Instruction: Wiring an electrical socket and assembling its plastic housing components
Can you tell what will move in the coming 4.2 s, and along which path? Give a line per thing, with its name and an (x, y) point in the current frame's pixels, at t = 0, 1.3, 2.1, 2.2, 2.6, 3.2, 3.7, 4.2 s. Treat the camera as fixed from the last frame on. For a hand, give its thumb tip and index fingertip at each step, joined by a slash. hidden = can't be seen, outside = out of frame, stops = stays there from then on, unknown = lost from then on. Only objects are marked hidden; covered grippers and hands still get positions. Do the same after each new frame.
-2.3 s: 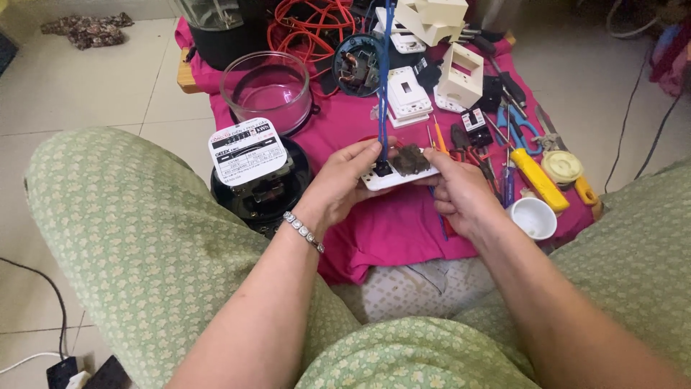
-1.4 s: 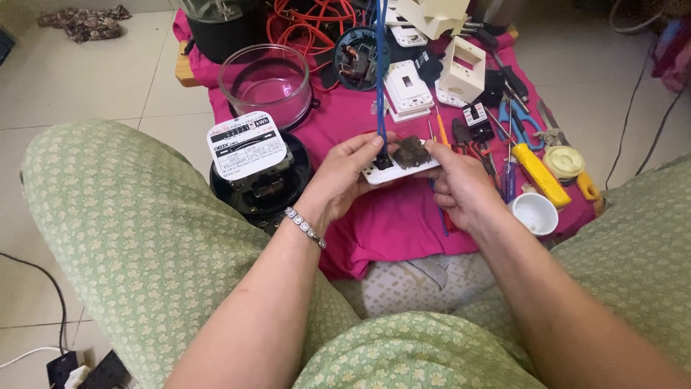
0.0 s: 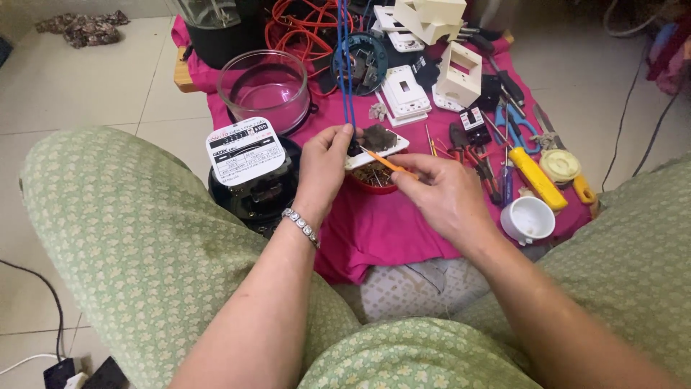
left hand: (350, 128)/(361, 131) (354, 136)/(364, 134) (347, 131)/(360, 129) (348, 131)/(359, 130) (353, 133)/(363, 133) (366, 150)/(369, 130) stops

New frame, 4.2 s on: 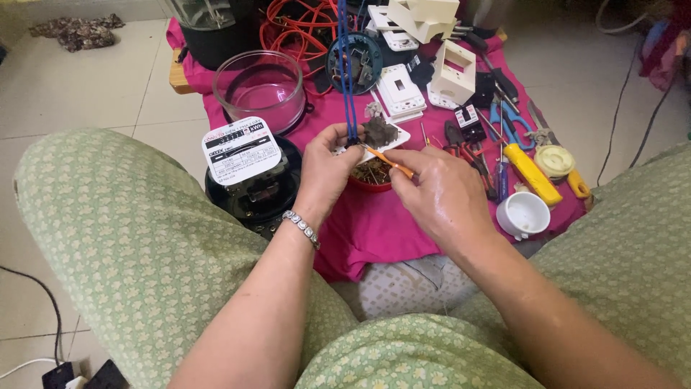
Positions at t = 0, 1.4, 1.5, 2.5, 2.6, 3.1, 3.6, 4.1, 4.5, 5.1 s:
white socket plate with blue wires: (376, 137) (371, 127) (370, 127) (375, 130) (375, 130) (377, 133) (373, 136) (356, 132) stops
small orange screwdriver: (389, 162) (395, 151) (394, 155) (390, 160) (390, 161) (380, 161) (382, 166) (431, 137) (432, 168) (420, 184)
left hand: (361, 151)/(363, 129) (358, 148)/(356, 119) (356, 147)/(355, 118) (355, 152)/(360, 120) (356, 153)/(361, 119) (357, 153)/(366, 125) (353, 158)/(360, 130) (346, 142)/(340, 119) (339, 136)/(336, 121) (339, 135)/(337, 126)
right hand: (396, 177)/(386, 162) (400, 167)/(394, 149) (399, 172)/(391, 152) (395, 174)/(386, 159) (392, 174)/(385, 158) (392, 176)/(386, 160) (385, 166)/(379, 162) (441, 152)/(433, 137) (439, 183)/(439, 163) (437, 188)/(440, 188)

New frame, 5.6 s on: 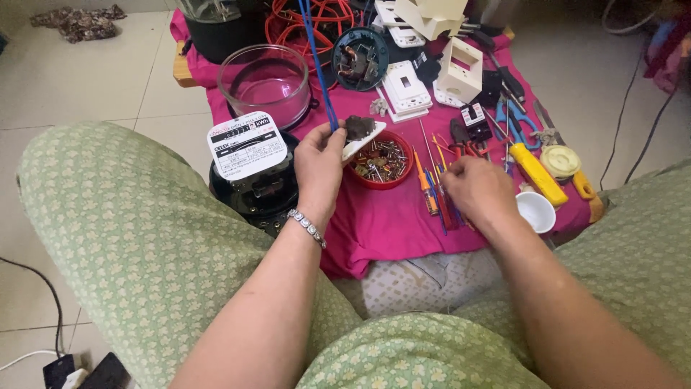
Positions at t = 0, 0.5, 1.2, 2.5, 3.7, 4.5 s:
right hand: (449, 178)/(450, 179) (512, 160)/(515, 154) (487, 170)/(496, 169) (529, 166)/(535, 153) (502, 163)/(533, 170) (499, 160)/(537, 173)

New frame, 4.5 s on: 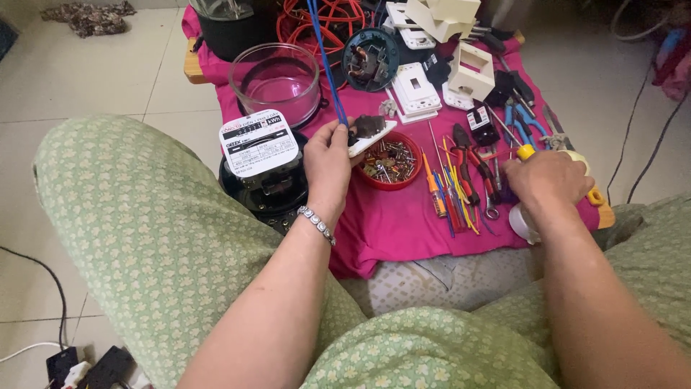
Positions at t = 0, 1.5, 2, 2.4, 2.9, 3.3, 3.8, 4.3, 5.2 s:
white socket plate with blue wires: (366, 132) (363, 132) (355, 123) (355, 123) (356, 122) (356, 120) (359, 120) (363, 120) (369, 122)
long screwdriver with blue-purple handle: (511, 149) (482, 149) (429, 168) (447, 179) (450, 180) (450, 177) (450, 175) (463, 171) (465, 184)
left hand: (342, 127)/(353, 119) (342, 126)/(346, 118) (330, 122)/(335, 112) (329, 123)/(336, 113) (329, 123)/(337, 114) (331, 123)/(341, 113) (333, 122)/(344, 113) (337, 122)/(348, 113) (339, 120)/(350, 115)
right hand: (506, 161)/(543, 176) (468, 151)/(466, 154) (438, 187)/(426, 178) (442, 200)/(434, 182) (446, 199)/(437, 183) (448, 196)/(436, 183) (450, 194)/(437, 181) (458, 190)/(444, 178) (452, 208)/(443, 186)

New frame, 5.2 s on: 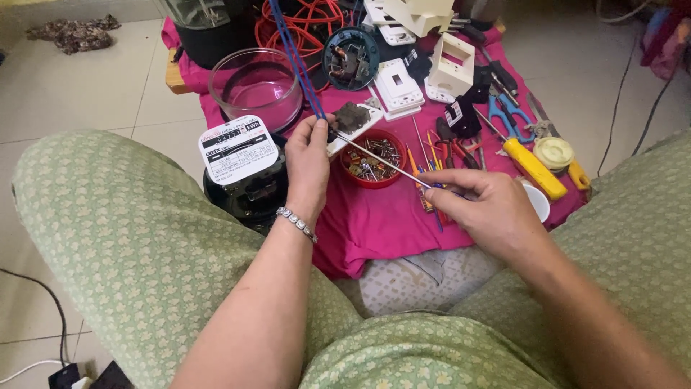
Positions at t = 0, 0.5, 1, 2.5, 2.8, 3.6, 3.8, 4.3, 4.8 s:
long screwdriver with blue-purple handle: (408, 175) (408, 175) (413, 179) (424, 183) (419, 182) (422, 191) (411, 190) (417, 195) (417, 198)
left hand: (320, 121)/(331, 117) (324, 122)/(335, 117) (329, 126)/(341, 122) (332, 122)/(348, 117) (331, 121)/(346, 118) stops
right hand: (433, 202)/(424, 181) (436, 199)/(426, 179) (435, 198)/(422, 180) (443, 180)/(429, 184) (438, 197)/(431, 184) (445, 187)/(427, 189) (420, 198)/(413, 197) (435, 185)/(411, 190) (431, 183)/(411, 191)

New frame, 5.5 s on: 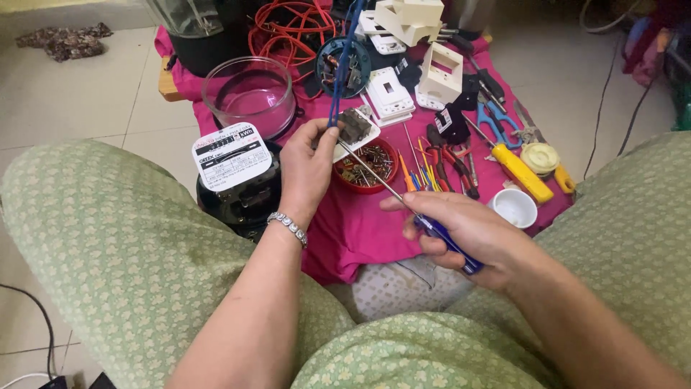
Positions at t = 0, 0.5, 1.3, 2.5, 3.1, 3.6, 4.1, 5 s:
white socket plate with blue wires: (351, 131) (355, 134) (341, 125) (347, 137) (366, 152) (391, 177) (394, 180) (372, 163)
long screwdriver with blue-purple handle: (405, 202) (410, 201) (397, 198) (490, 135) (483, 146) (474, 159) stops
left hand: (334, 132)/(343, 127) (336, 135)/(345, 131) (318, 124)/(326, 118) (324, 128)/(330, 126) (340, 137)/(350, 135) (377, 156)/(386, 154) (377, 160)/(385, 157) (341, 131)/(359, 138)
right hand: (411, 194)/(394, 204) (412, 188)/(404, 200) (399, 181)/(396, 208) (491, 158)/(496, 138) (452, 137)/(461, 112) (388, 151)/(386, 142) (386, 150)/(383, 142) (377, 176)/(371, 145)

